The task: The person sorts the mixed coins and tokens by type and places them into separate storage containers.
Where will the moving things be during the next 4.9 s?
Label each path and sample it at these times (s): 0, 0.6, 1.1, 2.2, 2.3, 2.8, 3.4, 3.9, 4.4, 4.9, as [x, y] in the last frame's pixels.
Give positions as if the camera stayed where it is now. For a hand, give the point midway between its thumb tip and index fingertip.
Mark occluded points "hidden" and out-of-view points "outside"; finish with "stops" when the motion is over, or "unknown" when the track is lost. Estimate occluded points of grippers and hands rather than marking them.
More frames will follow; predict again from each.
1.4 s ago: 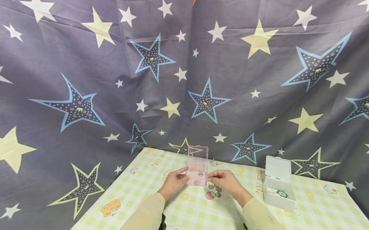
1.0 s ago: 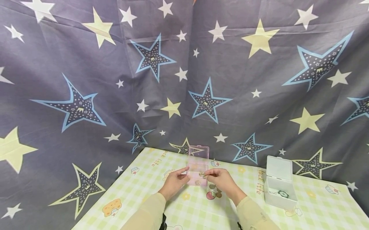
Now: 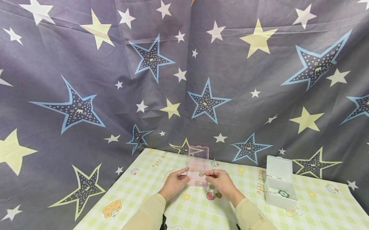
small brass coin: [220, 190] [220, 190] [220, 190] [219, 191] [219, 191] [221, 191] [220, 191] [218, 183] [206, 175] [204, 176]
right hand: [200, 175] [216, 178] [216, 189] [216, 191] [216, 190] [216, 189] [215, 189] [214, 181] [203, 173] [200, 175]

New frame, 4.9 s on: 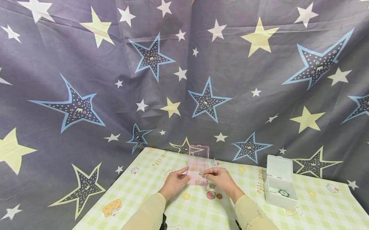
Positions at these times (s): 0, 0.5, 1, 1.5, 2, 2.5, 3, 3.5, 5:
small brass coin: [219, 196] [219, 196] [219, 196] [219, 196] [219, 195] [219, 195] [219, 194] [220, 195] [215, 179]
right hand: [200, 174] [200, 174] [211, 185] [214, 194] [214, 195] [215, 196] [215, 196] [216, 194] [210, 177]

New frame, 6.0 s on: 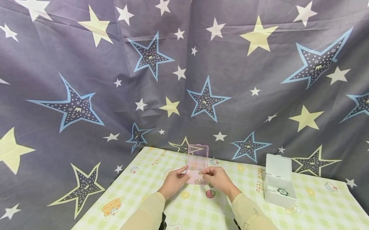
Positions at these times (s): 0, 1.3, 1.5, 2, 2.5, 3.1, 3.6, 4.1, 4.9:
small brass coin: [216, 183] [216, 183] [217, 184] [217, 186] [218, 187] [219, 186] [219, 185] [219, 179] [206, 173]
right hand: [197, 174] [212, 183] [212, 184] [213, 186] [214, 186] [214, 183] [214, 182] [214, 177] [201, 172]

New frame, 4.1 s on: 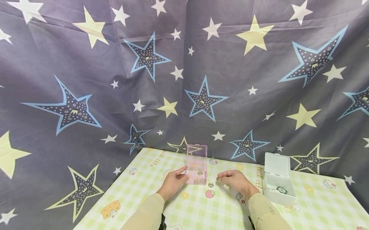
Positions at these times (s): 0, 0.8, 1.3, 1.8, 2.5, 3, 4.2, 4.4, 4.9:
small brass coin: [219, 179] [205, 173] hidden hidden hidden hidden hidden hidden hidden
right hand: [214, 177] [200, 172] [207, 175] [205, 185] [207, 187] [208, 185] [208, 187] [208, 186] [208, 183]

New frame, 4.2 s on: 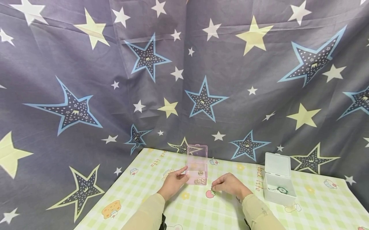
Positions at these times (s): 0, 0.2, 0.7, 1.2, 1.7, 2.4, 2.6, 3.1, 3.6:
small brass coin: [213, 188] [213, 188] [213, 187] [208, 175] [206, 174] [206, 175] hidden hidden hidden
right hand: [208, 187] [208, 186] [208, 183] [204, 173] [201, 174] [202, 174] [202, 175] [215, 183] [243, 202]

